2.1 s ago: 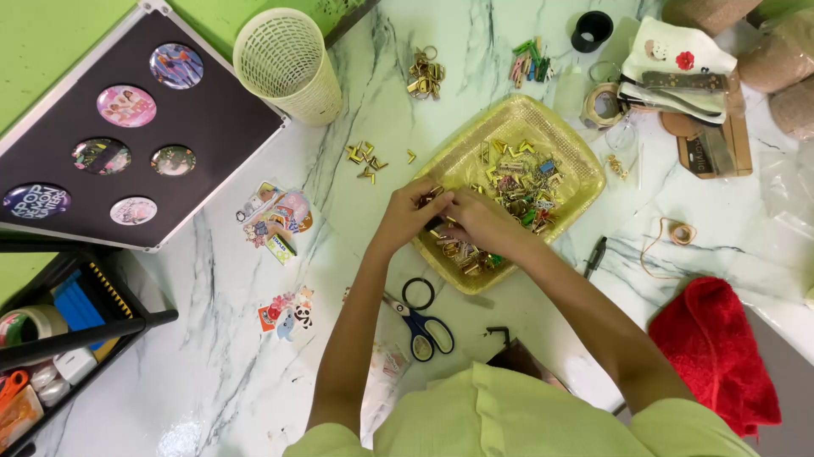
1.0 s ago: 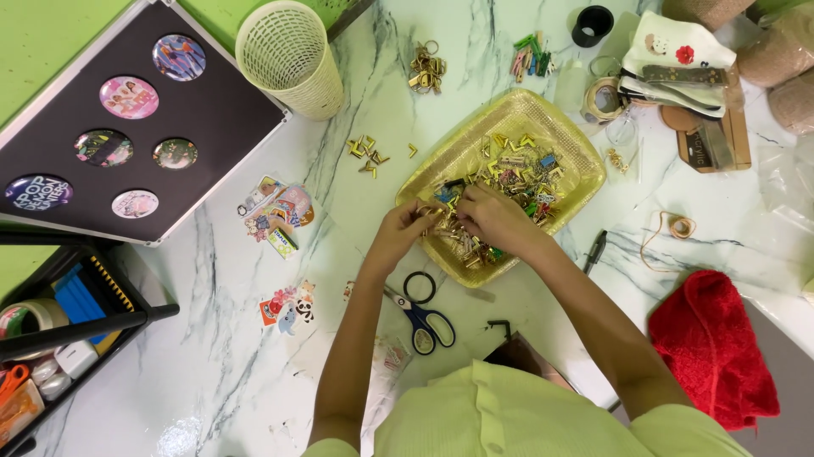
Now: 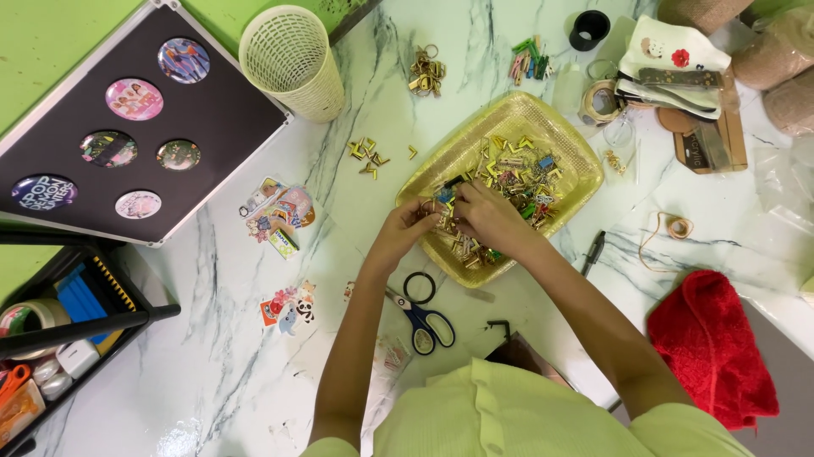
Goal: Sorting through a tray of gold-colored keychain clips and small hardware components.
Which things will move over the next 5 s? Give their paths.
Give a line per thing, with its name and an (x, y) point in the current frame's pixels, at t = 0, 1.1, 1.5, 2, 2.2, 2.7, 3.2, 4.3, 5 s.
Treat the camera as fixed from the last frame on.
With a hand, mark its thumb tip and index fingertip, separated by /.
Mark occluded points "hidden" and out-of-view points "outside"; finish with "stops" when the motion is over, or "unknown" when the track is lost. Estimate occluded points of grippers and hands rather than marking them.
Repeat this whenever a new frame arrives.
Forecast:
handful of gold keychain clips: (426, 209) (439, 206) (443, 166) (420, 72) (412, 72) (425, 73) (418, 72) stops
left hand: (437, 217)/(440, 210) (455, 214)/(455, 210) (449, 163)/(448, 167) (428, 76)/(422, 69) (419, 78)/(415, 59) (447, 103)/(413, 63) (433, 121)/(420, 79) (441, 228)/(441, 216) (447, 219)/(443, 213)
right hand: (460, 229)/(462, 215) (461, 210)/(465, 200) (467, 182)/(465, 163) (459, 172)/(457, 154) (460, 174)/(457, 155) (461, 174)/(459, 155) (452, 209)/(451, 203) (447, 197)/(440, 188) (458, 212)/(459, 205)

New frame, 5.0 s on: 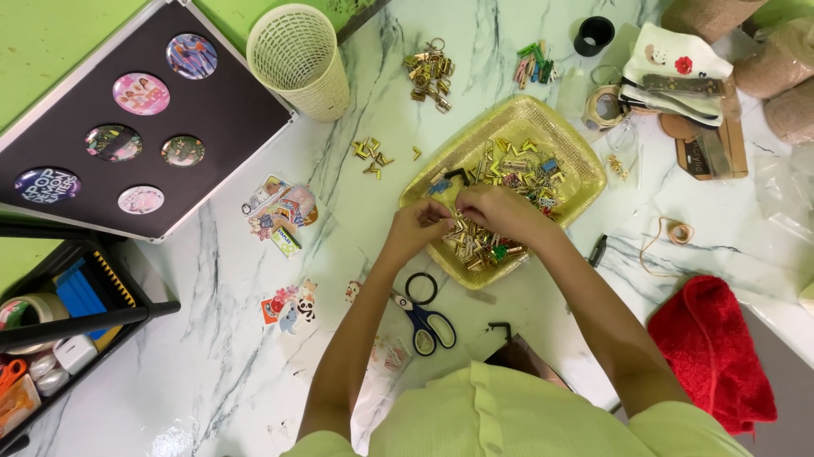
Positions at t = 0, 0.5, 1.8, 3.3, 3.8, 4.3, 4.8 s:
bunch of gold metal corner pieces: (373, 155) (373, 155) (373, 155) (373, 155) (373, 155) (353, 168) (357, 161)
left hand: (452, 223)/(448, 217) (434, 212)/(436, 210) (431, 211)/(431, 209) (417, 190)/(410, 191) (370, 175)/(365, 163) (358, 176)/(348, 167) (382, 194)/(333, 148)
right hand: (463, 217)/(464, 209) (459, 229)/(446, 225) (459, 223)/(449, 218) (458, 224)/(454, 219) (405, 184)/(403, 179) (355, 158)/(356, 155) (403, 163)/(388, 136)

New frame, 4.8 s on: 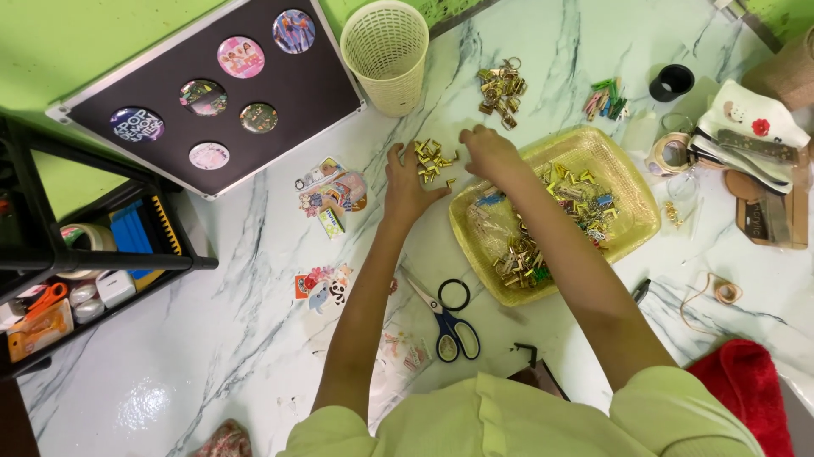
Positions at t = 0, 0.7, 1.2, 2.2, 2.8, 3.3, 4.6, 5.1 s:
bunch of gold metal corner pieces: (432, 159) (421, 161) stops
bunch of colorful mini clothespins: (605, 100) (605, 100) (605, 100) (605, 100) (605, 100) (605, 100) (641, 76) (636, 92)
left hand: (449, 194)/(413, 141) (428, 186)/(415, 149) (470, 214)/(471, 190) (519, 193)/(520, 186) (562, 171)/(552, 166) (541, 177)/(549, 164) (631, 74)/(642, 50) (590, 201)/(593, 199)
right hand: (472, 169)/(463, 141) (433, 178)/(418, 147) (485, 195)/(483, 186) (551, 186)/(555, 175) (588, 189)/(603, 179) (599, 179)/(610, 169) (671, 94)/(672, 75) (634, 206)/(631, 202)

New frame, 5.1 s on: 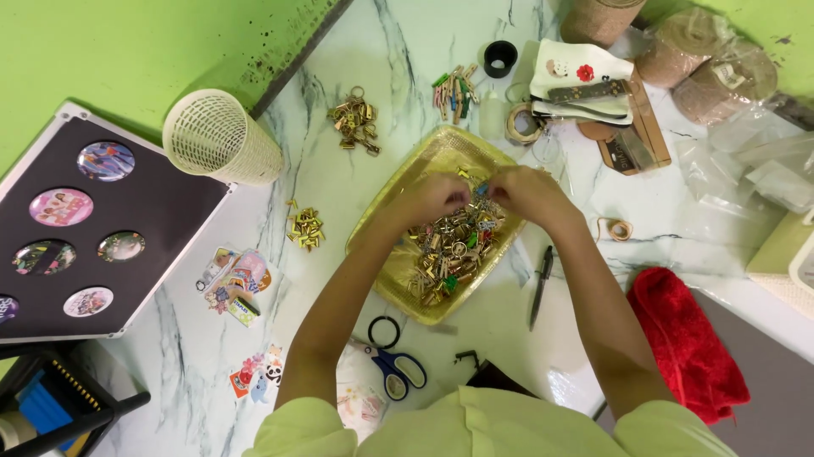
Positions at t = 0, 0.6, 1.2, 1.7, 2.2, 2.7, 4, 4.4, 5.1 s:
left hand: (462, 208)/(464, 205) (451, 205)/(446, 196) (435, 193)/(434, 185) (441, 202)/(441, 196) (446, 209)/(443, 202) (450, 204)/(448, 194) (450, 200)/(448, 192) (451, 196)/(453, 186) (459, 199)/(462, 192)
right hand: (498, 199)/(494, 196) (494, 209)/(502, 201) (483, 214)/(493, 207) (478, 216)/(485, 210) (462, 208)/(462, 203) (466, 206)/(465, 201) (471, 202)/(472, 194) (474, 197)/(471, 192) (467, 206)/(460, 207)

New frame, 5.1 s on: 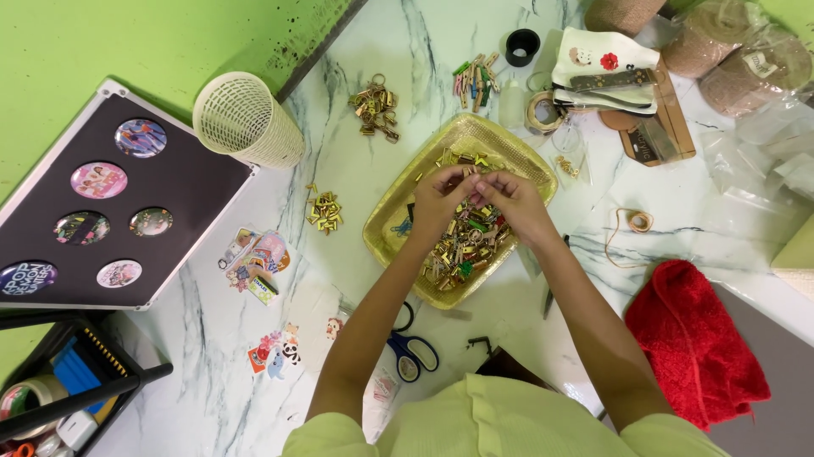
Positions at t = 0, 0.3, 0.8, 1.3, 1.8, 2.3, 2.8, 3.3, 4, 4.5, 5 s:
red mini clothespin: hidden hidden (495, 220) (495, 220) (495, 220) (495, 220) (495, 213) (485, 195) (452, 179) (443, 168) hidden
left hand: (473, 178)/(476, 171) (457, 171)/(466, 170) (480, 221)/(467, 220) (475, 210)/(468, 210) (475, 202)/(476, 201) (485, 218)/(488, 213) (470, 186)/(472, 195) (476, 192)/(480, 192) (443, 172)/(450, 175) (449, 147)/(454, 152) (480, 66)/(471, 38)
right hand: (480, 185)/(473, 186) (484, 199)/(480, 196) (492, 204)/(495, 196) (492, 202)/(495, 194) (505, 186)/(498, 176) (512, 202)/(508, 193) (501, 221)/(503, 208) (492, 199)/(493, 197) (472, 207)/(478, 194) (476, 171)/(481, 170) (491, 48)/(496, 37)

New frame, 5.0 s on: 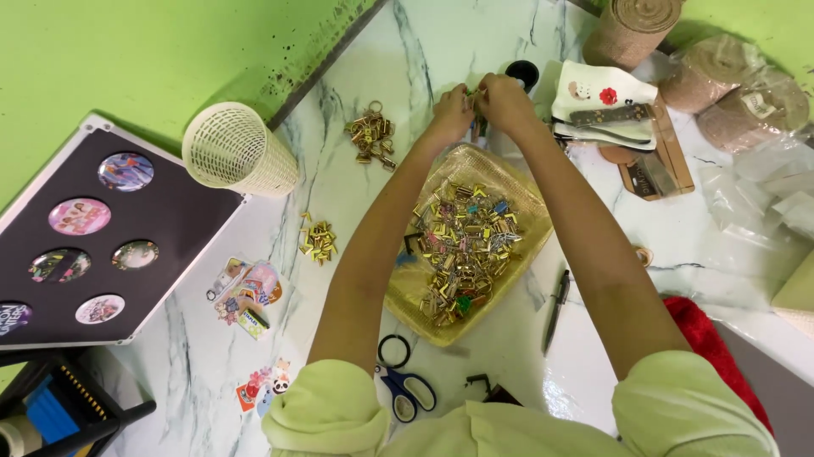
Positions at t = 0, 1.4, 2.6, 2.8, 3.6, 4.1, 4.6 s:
bunch of colorful mini clothespins: (477, 114) (475, 110) (449, 134) stops
left hand: (470, 112)/(461, 84) (486, 128)/(474, 83) (435, 256)/(433, 252) (436, 247)/(435, 243) (458, 246)/(453, 227) (444, 243)/(436, 225) (451, 268)/(447, 252)
right hand: (480, 99)/(485, 88) (489, 122)/(487, 100) (472, 248)/(467, 242) (473, 248)/(471, 238) (465, 237)/(467, 231) (470, 248)/(477, 237) (458, 265)/(462, 251)

